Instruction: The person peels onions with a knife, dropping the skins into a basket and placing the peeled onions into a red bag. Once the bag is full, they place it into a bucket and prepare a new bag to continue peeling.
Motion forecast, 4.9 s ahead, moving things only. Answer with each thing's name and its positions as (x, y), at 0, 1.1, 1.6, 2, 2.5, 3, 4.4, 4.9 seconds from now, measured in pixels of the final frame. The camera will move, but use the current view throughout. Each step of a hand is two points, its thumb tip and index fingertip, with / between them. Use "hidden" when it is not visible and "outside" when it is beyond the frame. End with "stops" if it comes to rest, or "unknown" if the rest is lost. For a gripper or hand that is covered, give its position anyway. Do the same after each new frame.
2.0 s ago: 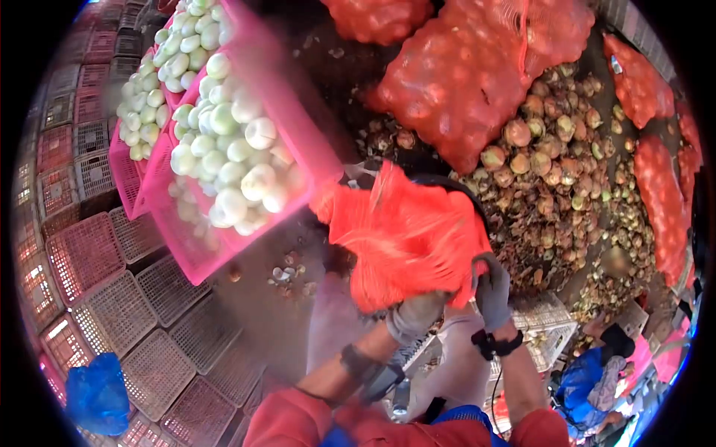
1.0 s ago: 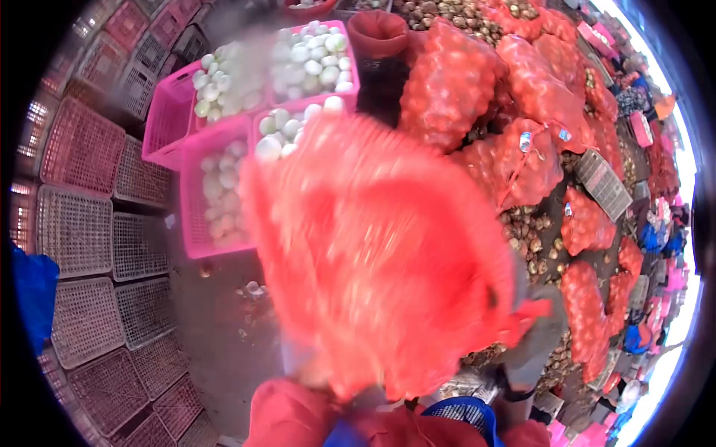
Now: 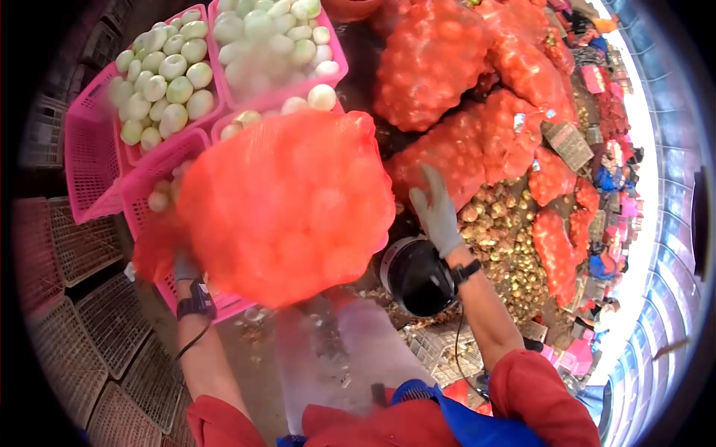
red mesh bag: (280, 210) (266, 196) (252, 194) hidden hidden hidden (161, 298) (125, 270)
left hand: (184, 227)/(196, 220) (375, 137)/(369, 132) (329, 175)/(358, 179) unknown
right hand: (413, 187)/(421, 165) (388, 214)/(378, 206) (384, 210)/(374, 205) (150, 262)/(158, 231) unknown

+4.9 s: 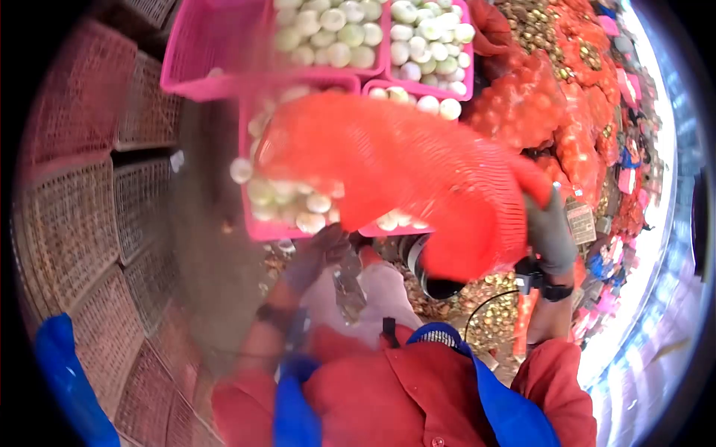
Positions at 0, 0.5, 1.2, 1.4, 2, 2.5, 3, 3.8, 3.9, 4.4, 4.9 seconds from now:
red mesh bag: (408, 173) (445, 163) (460, 200) (475, 236) (508, 273) (470, 314) (440, 306) (469, 308) (468, 310) (480, 290) (455, 331)
left hand: (330, 228)/(338, 220) (234, 209)/(235, 201) (291, 145)/(289, 134) (367, 167)/(377, 178) (511, 268)/(509, 262) (451, 328)/(454, 327) (439, 344)/(441, 344) (436, 309)/(432, 300) (444, 302)/(441, 293) (479, 261)/(480, 255) (450, 321)/(454, 307)
right hand: (511, 194)/(501, 175) (502, 209)/(503, 189) (506, 256)/(511, 243) (509, 288)/(514, 277) (482, 323)/(493, 311) (476, 347)/(465, 336) (418, 338)/(411, 332) (487, 344)/(486, 338) (482, 351)/(482, 345) (478, 337)/(479, 334) (463, 370)/(458, 363)

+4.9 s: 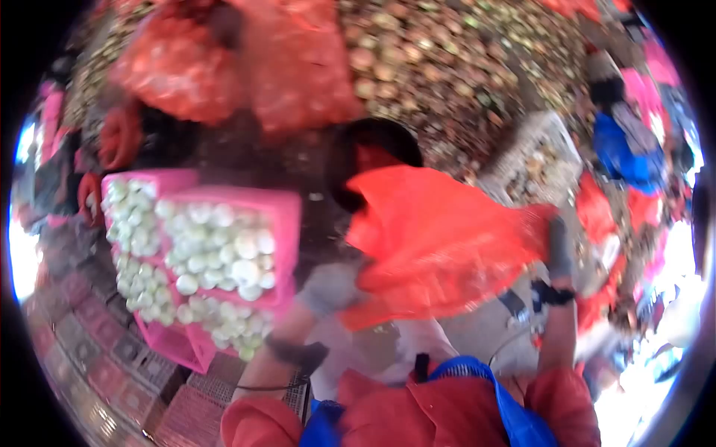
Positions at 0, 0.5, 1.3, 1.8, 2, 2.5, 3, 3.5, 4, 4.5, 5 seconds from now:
red mesh bag: (436, 240) (341, 200) (348, 155) (350, 152) (350, 155) (370, 154) (369, 171) stops
left hand: (366, 290)/(366, 253) (285, 212)/(298, 208) (291, 151)/(292, 141) (313, 160)/(312, 140) (313, 162)/(312, 141) (316, 170)/(312, 154) (321, 195)/(319, 188) (316, 193)/(316, 178) (326, 188)/(325, 183) (334, 217)/(333, 209) (311, 209)/(311, 202)
right hand: (556, 215)/(541, 211) (381, 173)/(379, 179) (448, 106)/(446, 107) (374, 114)/(357, 89) (372, 117)/(357, 98) (416, 184)/(412, 175) (407, 218)/(406, 208) (394, 213)/(400, 203) (371, 239)/(369, 232) (368, 232)/(368, 226) (386, 234)/(382, 226)

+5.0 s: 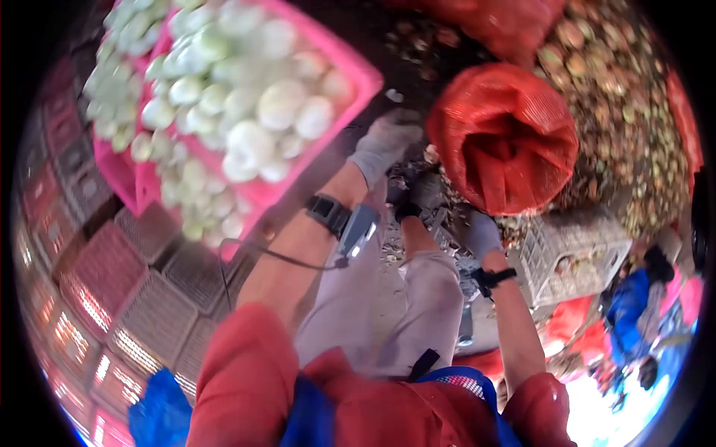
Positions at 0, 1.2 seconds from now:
left hand: (418, 127)/(419, 116) (207, 282)/(210, 270)
right hand: (458, 217)/(460, 204) (270, 261)/(268, 251)

